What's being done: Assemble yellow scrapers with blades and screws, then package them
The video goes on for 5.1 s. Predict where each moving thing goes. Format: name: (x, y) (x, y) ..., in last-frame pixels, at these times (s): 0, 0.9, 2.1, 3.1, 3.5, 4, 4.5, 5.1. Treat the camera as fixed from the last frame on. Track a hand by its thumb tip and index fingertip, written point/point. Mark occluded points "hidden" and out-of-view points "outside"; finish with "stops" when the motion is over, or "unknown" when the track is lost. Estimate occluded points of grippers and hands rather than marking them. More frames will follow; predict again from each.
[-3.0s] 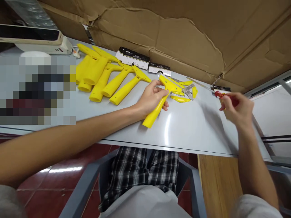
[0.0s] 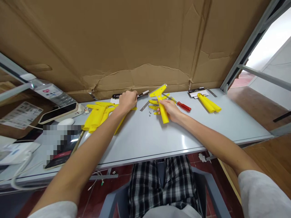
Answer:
yellow scraper with fitted blade: (162, 106) (162, 105) (163, 99) (157, 104) (152, 106) stops
black and white packaging card: hidden (153, 109) (158, 112) (153, 111) (150, 107) (151, 105) stops
right hand: (158, 101)/(158, 102) (156, 102)/(156, 105) (162, 94)/(163, 98) (156, 101)/(156, 104) (153, 109)/(154, 106) (156, 104)/(156, 103) (156, 101)/(157, 103) (153, 103)/(157, 106)

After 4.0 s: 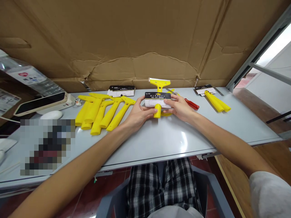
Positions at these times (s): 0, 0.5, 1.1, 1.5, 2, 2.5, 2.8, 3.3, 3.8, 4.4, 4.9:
yellow scraper with fitted blade: (159, 102) (161, 100) (160, 100) (159, 104) (164, 106) (166, 108) (168, 110) (160, 115) (159, 123) (169, 136) (167, 131)
black and white packaging card: (158, 100) (158, 98) (157, 99) (157, 98) (164, 90) (166, 88) (168, 88) (153, 93) (157, 101) (163, 117) (161, 112)
left hand: (160, 110)/(150, 97) (161, 111)/(151, 95) (160, 112)/(155, 100) (159, 109)/(160, 103) (167, 123)/(166, 112) (168, 129)/(167, 119) (169, 128)/(168, 120) (153, 101)/(152, 100) (152, 102)/(150, 104) (157, 119)/(150, 121) (156, 113)/(150, 113)
right hand: (163, 100)/(163, 98) (164, 96)/(164, 98) (162, 97)/(165, 102) (162, 97)/(164, 102) (169, 89)/(171, 96) (174, 88)/(180, 86) (176, 87)/(180, 84) (156, 106)/(159, 100) (163, 98)/(164, 94) (170, 113)/(165, 113) (169, 108)/(166, 104)

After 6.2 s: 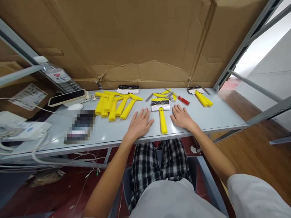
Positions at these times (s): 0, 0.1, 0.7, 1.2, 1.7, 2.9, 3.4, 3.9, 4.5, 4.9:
yellow scraper with fitted blade: (162, 118) (162, 118) (167, 123) (207, 93) hidden (200, 98) stops
black and white packaging card: (160, 105) (160, 105) (159, 107) (198, 81) hidden (197, 89) stops
yellow T-shaped scraper handle: (130, 106) (130, 106) (130, 106) (130, 106) (130, 106) (134, 106) (150, 105) (155, 109) stops
left hand: (152, 120)/(150, 111) (152, 119)/(150, 111) (152, 120)/(149, 111) (151, 120)/(149, 112) (151, 120)/(149, 112) (144, 102)/(141, 92) (155, 94)/(153, 96) (155, 98)/(156, 98) (147, 94)/(153, 96) (150, 95)/(155, 96)
right hand: (171, 115)/(173, 109) (169, 113)/(170, 111) (163, 112)/(161, 110) (202, 86)/(200, 82) unknown

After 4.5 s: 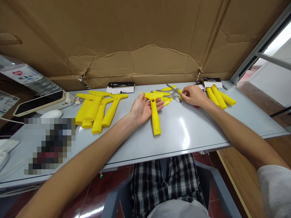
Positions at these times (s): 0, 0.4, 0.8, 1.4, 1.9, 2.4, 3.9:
yellow T-shaped scraper handle: (155, 114) (156, 115) (158, 116) (157, 116) (158, 116) (148, 115) (152, 123)
flat steel scraper blade: hidden hidden hidden hidden (173, 90) (170, 93) (165, 98)
left hand: (145, 93)/(153, 94) (148, 94)/(156, 95) (150, 94)/(158, 95) (150, 94)/(158, 95) (159, 100)/(159, 97) (159, 98)/(149, 96) (163, 110)/(161, 102)
right hand: (182, 94)/(182, 96) (177, 96)/(174, 96) (174, 96)/(171, 98) (175, 95)/(173, 98) (178, 83)/(179, 86) (177, 86)/(180, 89) (169, 98)/(168, 99)

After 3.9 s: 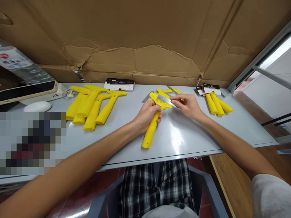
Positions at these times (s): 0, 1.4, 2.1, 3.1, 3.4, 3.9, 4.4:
flat steel scraper blade: (165, 100) (174, 97) (165, 100) (162, 96) (161, 97) (161, 98) (159, 100)
left hand: (163, 111)/(162, 104) (162, 103)/(160, 104) (159, 100)/(157, 102) (168, 101)/(162, 100) (168, 103)/(162, 100) (164, 100)/(163, 102) (159, 99)/(159, 103)
right hand: (170, 100)/(169, 101) (171, 99)/(173, 101) (172, 103)/(173, 103) (169, 101)/(170, 101) (167, 103)/(169, 103) (166, 102)/(169, 104) (164, 104)/(167, 106)

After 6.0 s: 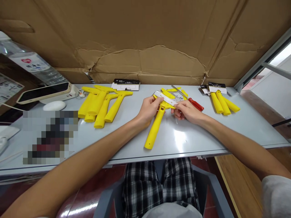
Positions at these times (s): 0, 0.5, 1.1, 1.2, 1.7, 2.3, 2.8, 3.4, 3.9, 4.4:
yellow T-shaped scraper handle: (156, 124) (159, 124) (161, 124) (164, 124) (171, 122) (173, 116) (173, 117) (172, 118) (171, 121) (171, 121)
flat steel scraper blade: (165, 99) (168, 99) (167, 99) (168, 100) (170, 98) (175, 93) (174, 94) (172, 96) (171, 98) (169, 98)
small yellow clamp plate: hidden hidden hidden hidden hidden (165, 107) (164, 105) (160, 82) (156, 89) (150, 104)
left hand: (165, 98)/(164, 101) (162, 97)/(162, 102) (160, 100)/(161, 102) (160, 100)/(161, 102) (163, 100)/(163, 101) (161, 103)/(161, 103) (161, 108)/(159, 109) (153, 89)/(152, 85) (150, 85)/(149, 79) (153, 97)/(156, 98)
right hand: (173, 107)/(173, 114) (174, 105)/(175, 111) (173, 105)/(176, 111) (174, 105)/(179, 110) (177, 102)/(183, 108) (181, 98)/(185, 102) (181, 99)/(184, 103) (179, 100)/(183, 104) (178, 102)/(182, 106) (178, 102)/(184, 107)

